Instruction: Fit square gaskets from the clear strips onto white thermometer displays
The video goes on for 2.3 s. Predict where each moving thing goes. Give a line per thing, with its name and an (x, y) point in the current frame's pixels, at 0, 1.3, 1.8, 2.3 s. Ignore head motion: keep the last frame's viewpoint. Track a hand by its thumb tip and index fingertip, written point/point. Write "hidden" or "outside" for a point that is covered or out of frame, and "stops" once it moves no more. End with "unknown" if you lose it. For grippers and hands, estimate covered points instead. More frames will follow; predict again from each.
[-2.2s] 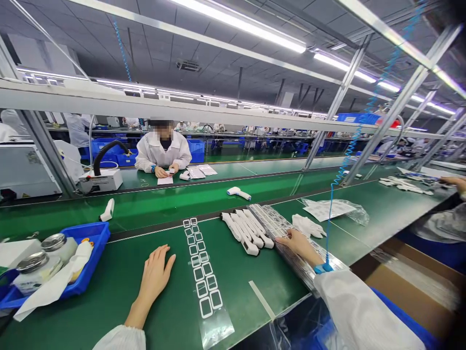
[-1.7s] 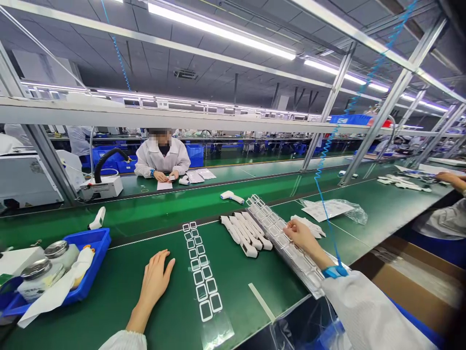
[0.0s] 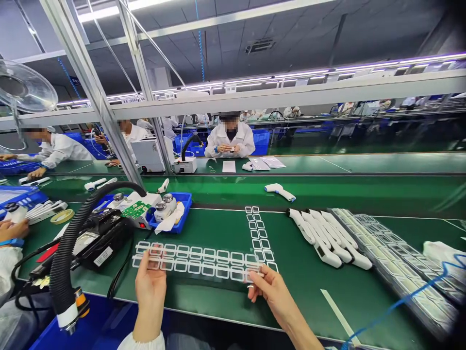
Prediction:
clear strip of square gaskets: (200, 262) hidden hidden (226, 299)

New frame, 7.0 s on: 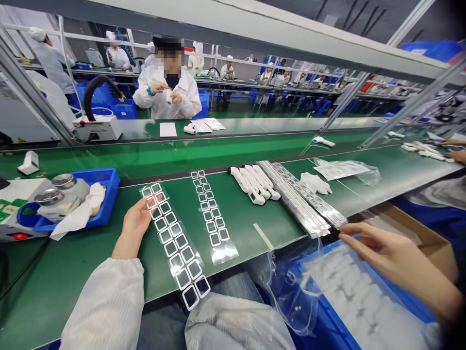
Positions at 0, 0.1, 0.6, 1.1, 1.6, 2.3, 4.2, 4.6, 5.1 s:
clear strip of square gaskets: (174, 243) (175, 244) (180, 254) (179, 244) (174, 246) (177, 243) (175, 232) stops
white square gasket: hidden hidden hidden (176, 191) (177, 193) (246, 200) outside outside outside
left hand: (147, 199)/(153, 192) (147, 199)/(153, 192) (160, 199)/(163, 195) (165, 195)/(169, 195) (167, 197)/(170, 197) (167, 191)/(170, 190) unknown

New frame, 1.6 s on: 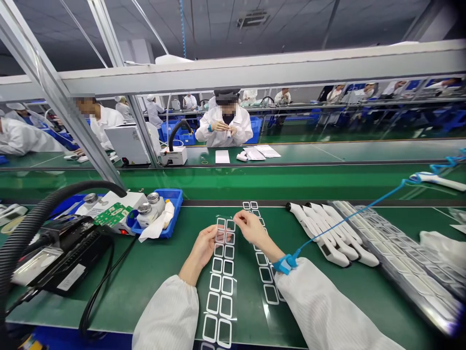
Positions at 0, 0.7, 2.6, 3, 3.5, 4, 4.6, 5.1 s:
clear strip of square gaskets: (221, 282) (222, 279) (230, 257) stops
white square gasket: (230, 225) (317, 255) outside outside outside outside outside outside
right hand: (235, 217)/(236, 223) (330, 254)/(327, 258) outside outside outside outside outside outside

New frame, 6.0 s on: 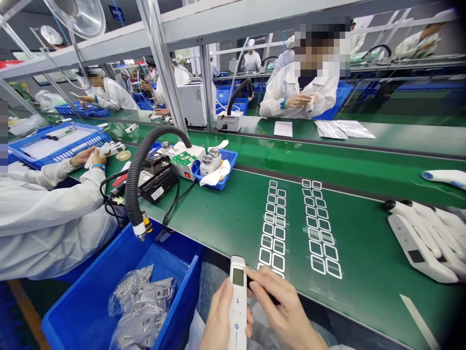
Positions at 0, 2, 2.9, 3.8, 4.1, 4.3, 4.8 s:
clear strip of square gaskets: (275, 229) (275, 229) (275, 229) (274, 221) (276, 213) (279, 206) (276, 215)
white square gasket: (238, 277) (322, 250) (358, 161) hidden hidden hidden hidden
white thermometer: (237, 304) (300, 242) (357, 161) hidden hidden hidden hidden
white square gasket: hidden hidden hidden (276, 187) (275, 182) (277, 180) (291, 179)
left hand: (229, 277)/(247, 291) (277, 204)/(273, 215) (270, 180)/(273, 179) (271, 179)/(272, 182) (275, 171)/(270, 174) (276, 170)/(269, 173) (278, 170)/(268, 172)
right hand: (255, 281)/(242, 267) (321, 257)/(323, 251) (351, 165)/(357, 163) (315, 191)/(312, 191) (284, 179)/(281, 181) (283, 176)/(280, 180) (302, 181)/(297, 186)

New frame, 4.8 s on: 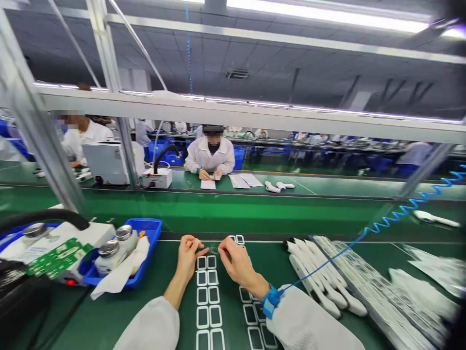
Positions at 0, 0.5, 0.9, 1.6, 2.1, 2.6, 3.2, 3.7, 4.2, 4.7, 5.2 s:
clear strip of square gaskets: (208, 301) (210, 328) stops
white square gasket: (214, 247) (284, 241) (270, 247) hidden hidden hidden hidden hidden hidden hidden hidden
white thermometer: (312, 285) (314, 290) (249, 279) hidden hidden hidden hidden hidden hidden hidden hidden
left hand: (201, 238)/(194, 240) (200, 238)/(195, 236) (208, 308)/(207, 302) unknown
right hand: (224, 248)/(221, 253) (295, 262)/(284, 245) (271, 294)/(275, 255) outside outside outside outside outside outside outside outside

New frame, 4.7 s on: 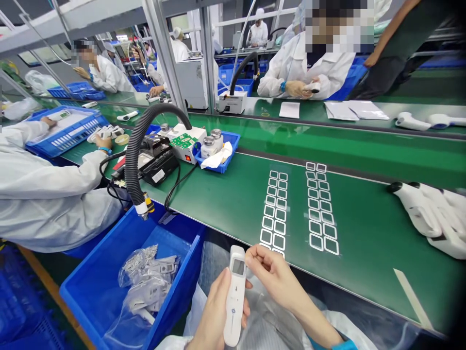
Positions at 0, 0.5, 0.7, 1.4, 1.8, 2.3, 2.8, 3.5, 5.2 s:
clear strip of square gaskets: (275, 214) (275, 214) (275, 214) (275, 214) (275, 214) (275, 214) (278, 192) (284, 196) (304, 194)
white square gasket: (238, 266) (236, 263) (236, 263) (274, 272) (325, 231) (357, 160) (343, 138) (331, 127) hidden
white thermometer: (234, 295) (233, 292) (233, 292) (267, 279) (306, 229) (347, 154) (340, 136) (328, 124) hidden
white square gasket: hidden hidden hidden hidden hidden (284, 178) (285, 166) (292, 163) (337, 164)
white thermometer: hidden hidden hidden (422, 210) (422, 210) (422, 210) (422, 210) (422, 210) (300, 230)
left hand: (230, 265)/(247, 283) (229, 263)/(245, 284) (229, 263)/(246, 285) (272, 285)/(268, 283) (284, 209)/(285, 225) (278, 167)/(279, 163) (275, 165)/(275, 168) (284, 156)/(275, 163) (303, 229)/(314, 232)
right hand: (243, 254)/(247, 267) (249, 273)/(237, 263) (254, 271)/(242, 254) (267, 266)/(257, 256) (311, 250)/(307, 242) (349, 169)/(348, 172) (344, 147)/(347, 146) (295, 165)/(289, 172) (328, 206)/(344, 174)

